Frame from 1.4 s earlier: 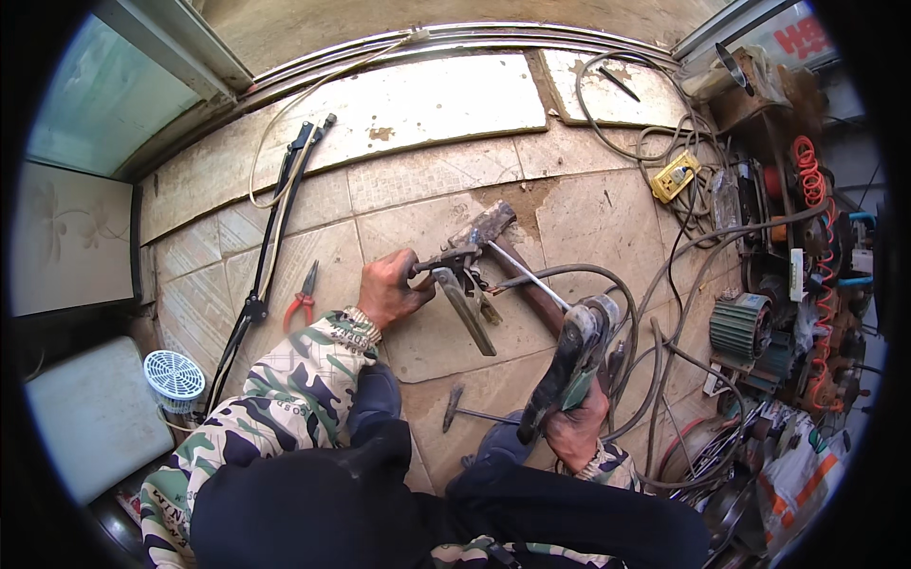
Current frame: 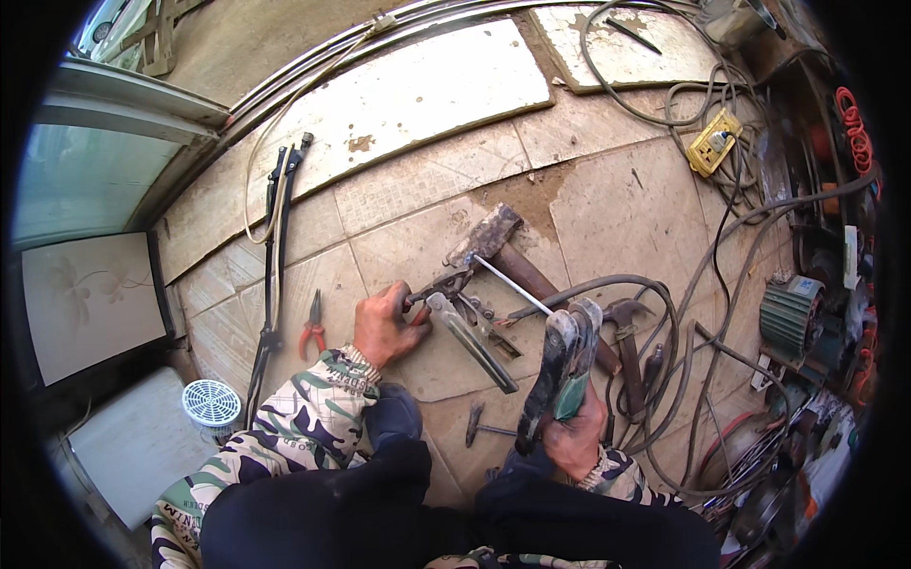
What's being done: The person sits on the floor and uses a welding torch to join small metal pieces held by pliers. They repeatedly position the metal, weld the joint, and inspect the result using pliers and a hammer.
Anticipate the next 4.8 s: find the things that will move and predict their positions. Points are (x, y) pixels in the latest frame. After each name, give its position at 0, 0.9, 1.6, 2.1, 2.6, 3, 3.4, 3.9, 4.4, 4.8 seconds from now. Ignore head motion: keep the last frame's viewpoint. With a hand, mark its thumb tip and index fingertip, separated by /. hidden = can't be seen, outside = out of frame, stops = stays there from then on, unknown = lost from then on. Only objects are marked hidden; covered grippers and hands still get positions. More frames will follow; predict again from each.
green and black welding electrode holder: (564, 370) (558, 364) (558, 363) (571, 360) (584, 353) (583, 345) stops
right hand: (546, 409)/(555, 387) (544, 410)/(550, 387) (542, 409)/(550, 388) (559, 401)/(550, 383) (553, 385)/(565, 382) (581, 394)/(573, 366) stops

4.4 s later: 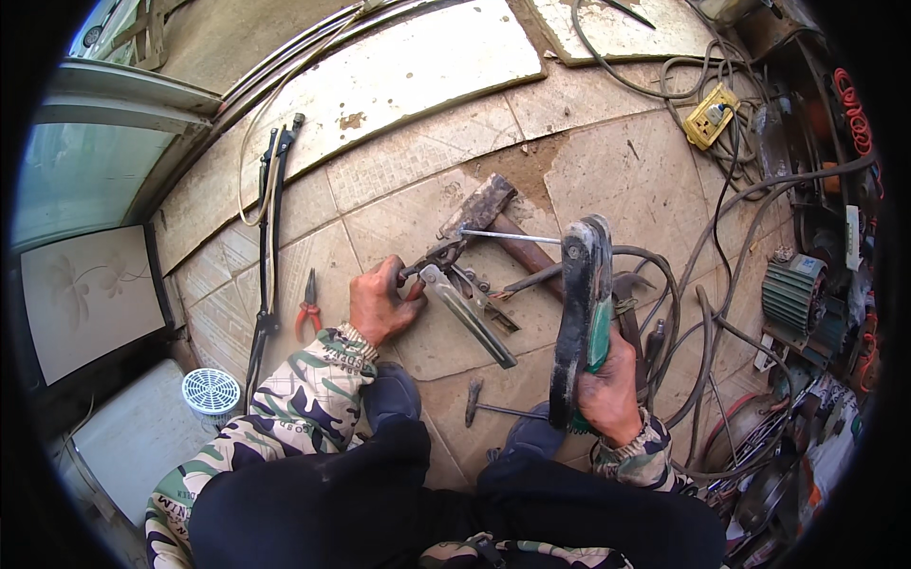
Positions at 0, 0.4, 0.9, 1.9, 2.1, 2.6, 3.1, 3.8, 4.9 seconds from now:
right hand: (577, 363)/(570, 341) (581, 369)/(570, 337) (565, 347)/(572, 341) (578, 355)/(571, 337) (582, 362)/(572, 334) (578, 355)/(570, 337) (574, 350)/(570, 332) (570, 346)/(574, 336) (569, 355)/(564, 324)

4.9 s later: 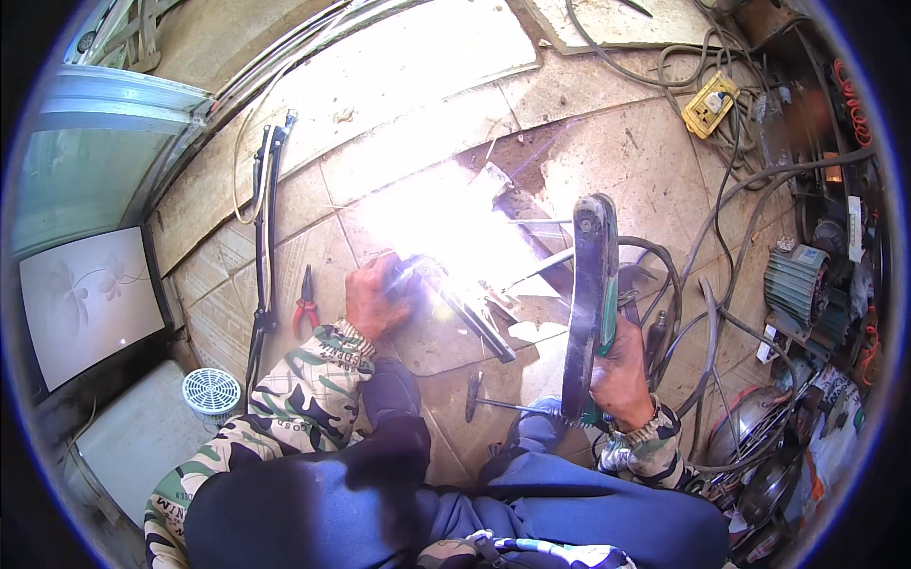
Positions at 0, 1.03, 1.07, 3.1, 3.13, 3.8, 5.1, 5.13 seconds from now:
green and black welding electrode holder: (592, 302) (595, 301) (595, 301) (601, 301) (599, 301) (591, 304) (610, 302) (610, 302)
right hand: (571, 349)/(565, 317) (568, 338)/(574, 332) (568, 338)/(574, 333) (573, 335)/(580, 334) (572, 336)/(579, 333) (570, 339)/(572, 333) (578, 333)/(588, 339) (578, 333)/(588, 339)

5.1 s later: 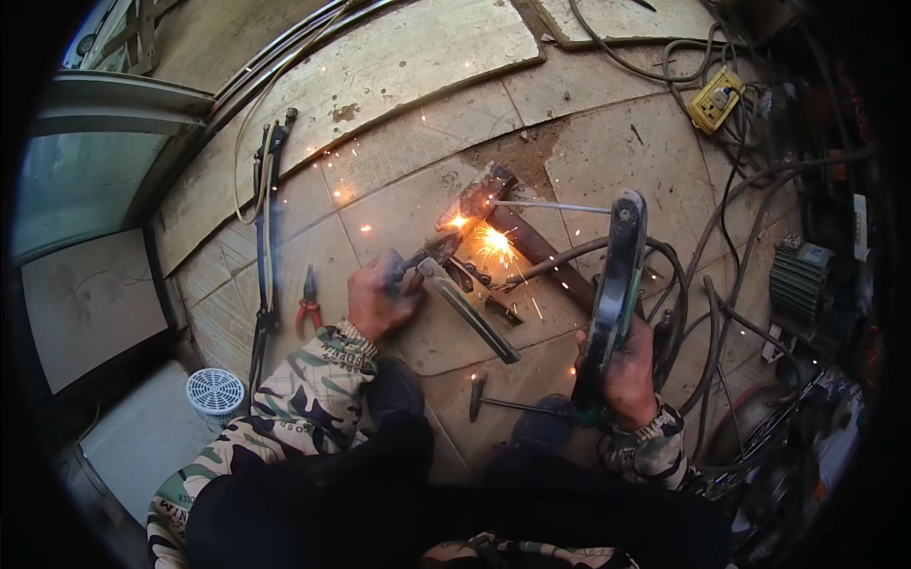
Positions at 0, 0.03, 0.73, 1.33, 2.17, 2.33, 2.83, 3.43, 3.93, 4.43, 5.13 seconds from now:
green and black welding electrode holder: (613, 300) (613, 300) (610, 313) (620, 320) (634, 344) (642, 347) (664, 367) (638, 365) (592, 324) (572, 310) (568, 313)
dark steel pliers with worn red handles: (423, 255) (422, 255) (427, 266) (435, 269) (439, 271) (445, 273) (408, 262) (425, 263) (431, 256) (439, 255) (439, 255)
metal welding ground clamp: (470, 304) (469, 304) (471, 311) (474, 313) (476, 313) (478, 316) (445, 326) (451, 308) (461, 290) (471, 290) (471, 291)
small metal bolt workpiece: (458, 229) (458, 229) (464, 239) (472, 241) (484, 241) (490, 245) (430, 221) (439, 221) (444, 213) stops
left hand: (415, 280)/(396, 271) (415, 280)/(396, 272) (414, 283)/(398, 277) (408, 284)/(393, 278) (410, 279)/(396, 275) (411, 283)/(396, 277) (444, 318)/(431, 276) (453, 330)/(453, 297) (454, 310)/(454, 280) (462, 308)/(460, 280) (464, 307)/(459, 280)
right hand: (581, 332)/(591, 338) (581, 332)/(591, 338) (577, 348)/(590, 351) (579, 358)/(589, 350) (594, 373)/(603, 376) (588, 375)/(603, 376) (600, 386)/(613, 388) (589, 394)/(600, 393) (567, 363)/(569, 347) (565, 355)/(559, 324) (560, 352)/(553, 330)

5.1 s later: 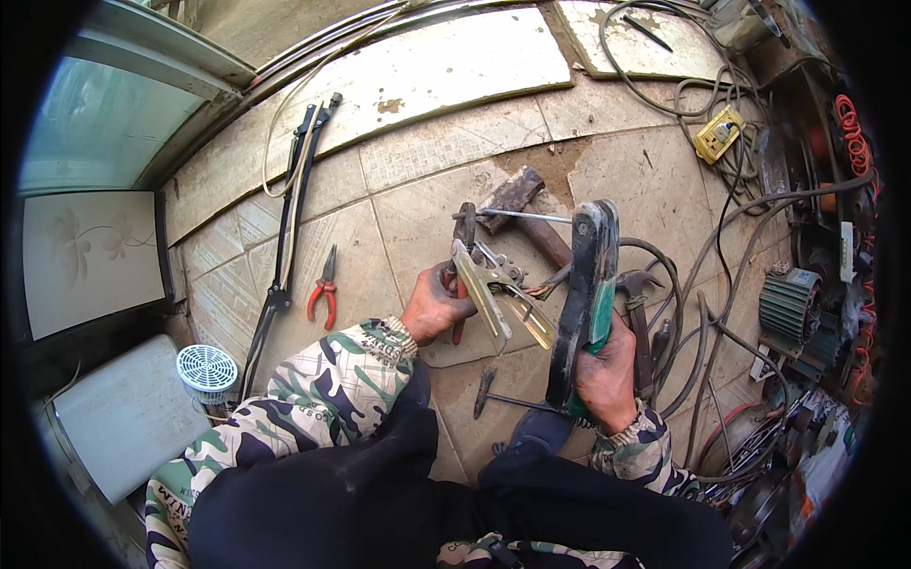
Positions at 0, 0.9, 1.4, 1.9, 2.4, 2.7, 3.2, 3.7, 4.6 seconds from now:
green and black welding electrode holder: (587, 304) (598, 302) (593, 305) (587, 302) (587, 303) (587, 303) (591, 300) (609, 305) (615, 314)
metal welding ground clamp: (490, 287) (487, 289) (488, 289) (490, 290) (489, 290) (489, 291) (508, 311) (488, 289) (461, 274)
left hand: (482, 301)/(478, 276) (479, 301)/(478, 275) (479, 299)/(479, 276) (482, 300)/(479, 269) (482, 300)/(478, 269) (482, 299)/(480, 272) (474, 302)/(475, 284) (480, 303)/(477, 278) (463, 305)/(470, 291)
right hand: (578, 341)/(572, 319) (591, 351)/(577, 322) (585, 347)/(577, 317) (584, 347)/(575, 317) (583, 349)/(573, 318) (583, 348)/(573, 317) (585, 339)/(581, 321) (586, 334)/(588, 329) (581, 340)/(589, 338)

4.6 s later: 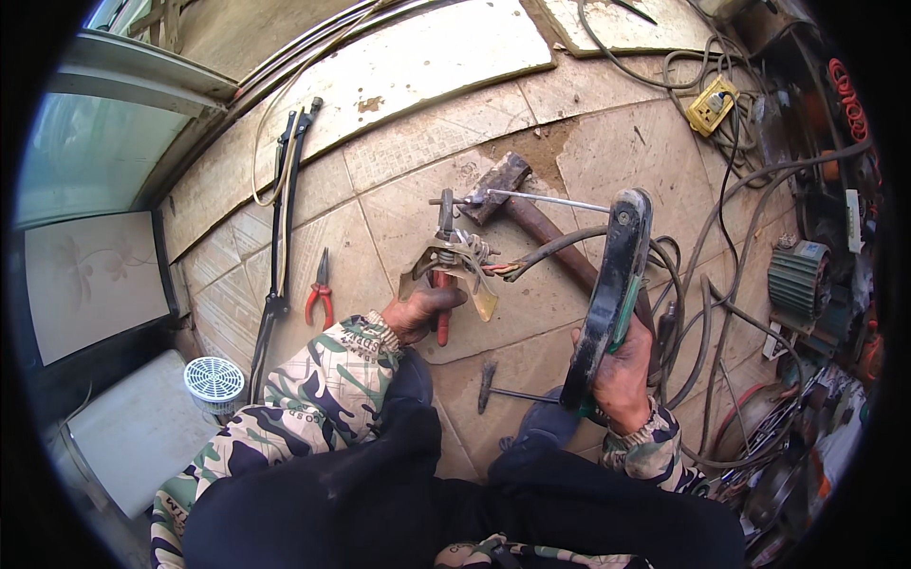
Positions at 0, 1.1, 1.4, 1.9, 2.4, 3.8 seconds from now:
green and black welding electrode holder: (612, 299) (642, 327) (645, 350) (626, 337) (601, 295) (667, 182)
dark steel pliers with worn red handles: (444, 253) (450, 280) (453, 268) (437, 224) (440, 232) (428, 237)
metal welding ground clamp: (453, 267) (470, 302) (473, 297) (468, 280) (468, 285) (458, 295)
small metal bolt workpiece: (464, 201) (511, 262) (512, 248) (481, 209) (483, 216) (463, 208)
left hand: (457, 299)/(463, 284) (404, 269)/(397, 275) (414, 268)/(399, 267) (416, 232)/(391, 224) (415, 245)/(392, 233) (411, 275)/(391, 266)
right hand: (577, 328)/(587, 326) (597, 351)/(612, 354) (600, 373)/(609, 364) (588, 360)/(600, 356) (572, 330)/(583, 322) (642, 188)/(650, 193)

